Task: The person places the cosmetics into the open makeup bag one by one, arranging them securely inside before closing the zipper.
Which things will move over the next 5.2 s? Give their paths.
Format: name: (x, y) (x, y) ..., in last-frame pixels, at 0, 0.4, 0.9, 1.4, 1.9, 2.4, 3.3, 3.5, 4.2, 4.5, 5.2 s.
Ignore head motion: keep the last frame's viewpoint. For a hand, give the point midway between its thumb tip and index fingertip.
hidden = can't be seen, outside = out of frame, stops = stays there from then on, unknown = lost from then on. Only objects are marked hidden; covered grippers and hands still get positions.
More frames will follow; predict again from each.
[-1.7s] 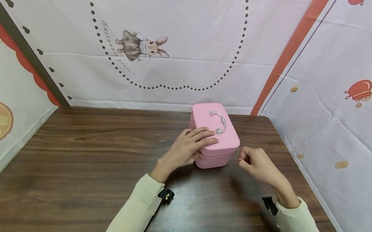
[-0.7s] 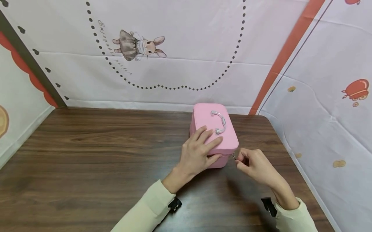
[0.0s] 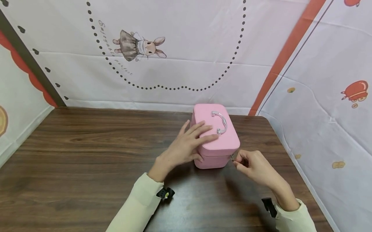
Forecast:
right hand: (236, 166) (237, 161) (238, 157) (238, 158) (236, 160) (234, 162) (230, 165) (230, 166) (227, 166) (226, 164) (225, 160)

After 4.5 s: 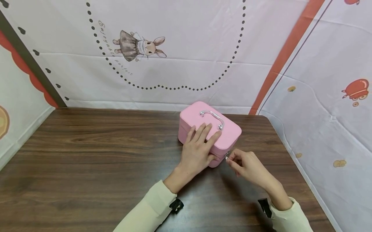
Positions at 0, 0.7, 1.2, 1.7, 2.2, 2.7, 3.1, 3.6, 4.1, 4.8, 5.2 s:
left hand: (216, 146) (210, 143) (203, 137) (205, 137) (207, 139) (209, 139) (210, 139) (211, 140) (212, 140) (204, 137) (205, 136)

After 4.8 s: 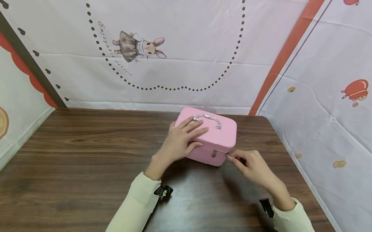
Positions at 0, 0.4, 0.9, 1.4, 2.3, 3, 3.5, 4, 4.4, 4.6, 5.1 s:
pink makeup case with silver handle: (205, 135) (206, 134) (207, 135) (208, 135) (208, 134) (204, 133) (203, 137) (196, 142) (192, 139) stops
left hand: (204, 137) (205, 136) (207, 137) (209, 137) (207, 137) (198, 135) (205, 149) (195, 152) (185, 147) (187, 147) (197, 149)
right hand: (228, 162) (228, 162) (230, 160) (225, 159) (225, 163) (226, 137) (222, 144) (212, 156) (214, 138) (213, 131) (210, 124)

